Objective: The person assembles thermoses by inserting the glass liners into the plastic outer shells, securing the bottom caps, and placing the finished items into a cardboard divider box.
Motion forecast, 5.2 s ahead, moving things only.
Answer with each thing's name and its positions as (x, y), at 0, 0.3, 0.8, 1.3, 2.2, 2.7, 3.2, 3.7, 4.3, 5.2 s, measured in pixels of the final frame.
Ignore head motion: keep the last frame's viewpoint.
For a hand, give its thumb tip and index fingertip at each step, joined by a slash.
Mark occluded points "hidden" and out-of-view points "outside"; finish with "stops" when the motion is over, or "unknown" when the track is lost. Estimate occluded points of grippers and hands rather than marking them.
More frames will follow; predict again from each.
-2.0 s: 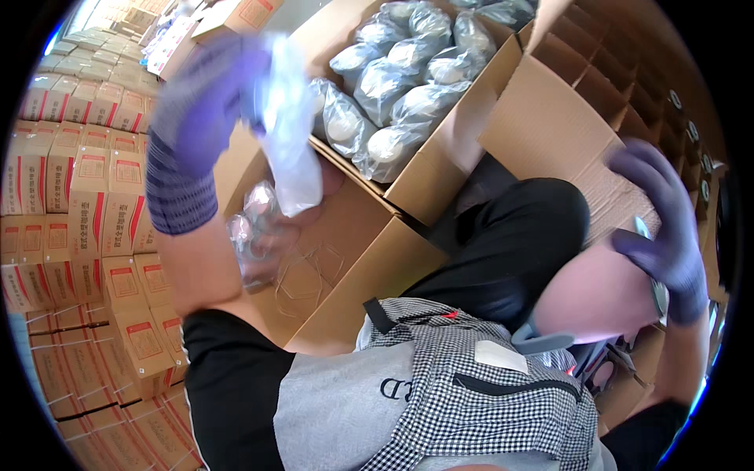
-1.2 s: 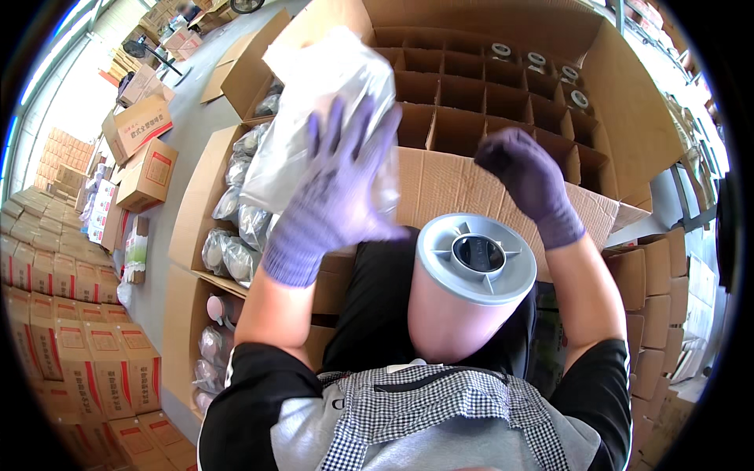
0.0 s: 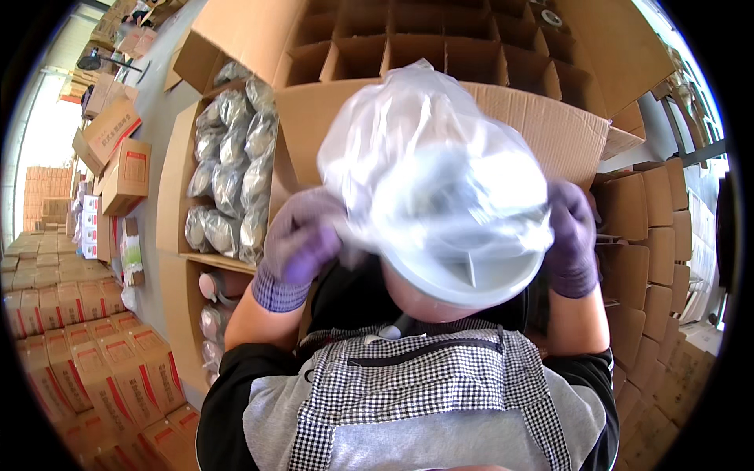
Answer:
pink thermos with grey handle: (454, 253) (454, 253) (421, 234) (414, 228) (690, 349) (633, 359) hidden hidden hidden hidden
clear plastic bag: (424, 159) (377, 205) (396, 220) (393, 222) hidden (633, 363) hidden hidden hidden hidden
pink thermos with grey handle: (225, 286) (225, 286) (225, 286) (225, 286) (225, 286) (225, 286) (225, 286) (225, 286) (238, 306) (409, 262)
left hand: (325, 249)/(362, 222) (402, 333)/(408, 282) (365, 318)/(374, 308) (367, 335)/(378, 328) unknown
right hand: (555, 226)/(535, 219) (474, 334)/(481, 318) (440, 348)/(428, 339) (434, 344)/(418, 332) unknown

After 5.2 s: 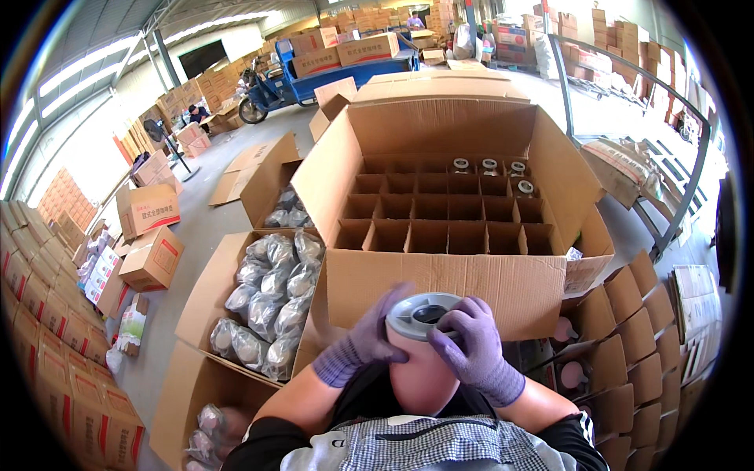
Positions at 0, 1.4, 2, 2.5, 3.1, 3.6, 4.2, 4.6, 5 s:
pink thermos with grey handle: (423, 363) (447, 336) (447, 336) (448, 345) (447, 342) (441, 332) (444, 322) (429, 307) (428, 311)
round grey bottom cap: (425, 316) (451, 290) (451, 290) (453, 295) (461, 281) (439, 215) (455, 209) stops
left hand: (410, 353)/(406, 296) (338, 241)/(373, 233) (406, 249)/(441, 245) (411, 284)/(421, 256) (447, 317)/(446, 239) (433, 228)/(432, 214) (433, 194)/(428, 195) (472, 160)/(468, 151) (455, 159)/(450, 152)
right hand: (444, 327)/(452, 326) (624, 263)/(600, 220) (488, 285)/(499, 237) (501, 308)/(506, 281) (501, 294)/(499, 250) (442, 231)/(449, 216) (475, 272)/(455, 296) (444, 271)/(426, 277) (428, 272)/(408, 277)

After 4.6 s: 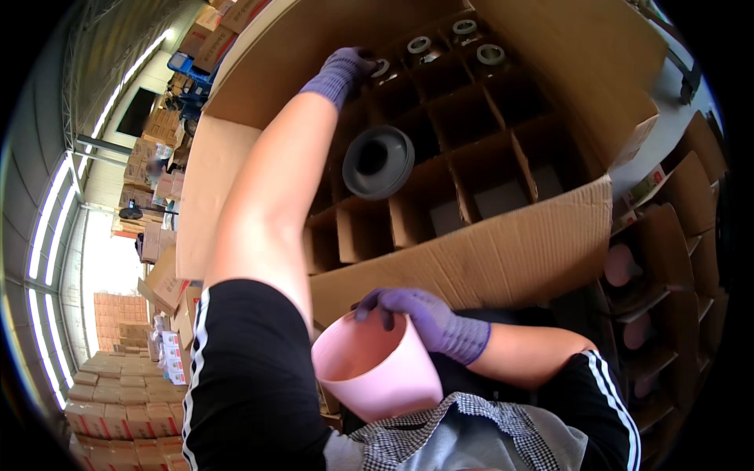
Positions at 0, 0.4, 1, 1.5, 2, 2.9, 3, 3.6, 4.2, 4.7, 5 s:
pink thermos with grey handle: (377, 367) (383, 363) (379, 402) (379, 402) (493, 445) (482, 431) (476, 434) (391, 429) (399, 420) (399, 420) (402, 452)
round grey bottom cap: (378, 161) (378, 161) (378, 161) (378, 161) (378, 161) (378, 161) (378, 161) (378, 161) (398, 160) (287, 304) (360, 429)
silver glass liner: (381, 72) (367, 82) (386, 228) (522, 246) (599, 381) hidden hidden (370, 391) (393, 417) (393, 417) hidden
left hand: (377, 63)/(368, 53) (364, 70)/(354, 64) (245, 188)/(276, 175) (249, 358)/(282, 297) outside/(507, 404) (359, 443)/(356, 397) (356, 437)/(361, 399) (332, 421)/(343, 376) (217, 294)/(262, 253) (239, 364)/(268, 305) outside/(352, 440)
right hand: (385, 298)/(364, 317) (366, 303)/(346, 317) (448, 319)/(503, 150) (613, 318)/(567, 250) (646, 412)/(636, 327) (538, 458)/(545, 411) (542, 461)/(559, 406) (395, 434)/(387, 406) (389, 168)/(376, 151) (326, 296)/(321, 263) (375, 440)/(355, 362)

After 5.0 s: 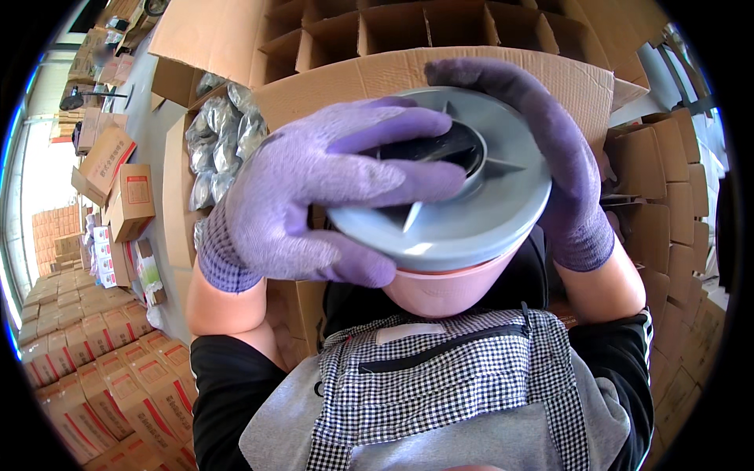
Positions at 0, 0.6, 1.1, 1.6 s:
pink thermos with grey handle: (442, 265) (441, 257) (435, 251) (419, 253)
round grey bottom cap: (439, 174) (442, 160) (445, 173) (421, 175)
left hand: (370, 340)/(436, 185) (521, 256)/(482, 141) (476, 274)/(480, 169) (351, 235)/(402, 137)
right hand: (557, 92)/(453, 65) (426, 88)/(396, 83) (460, 97)/(411, 101) (535, 175)/(451, 128)

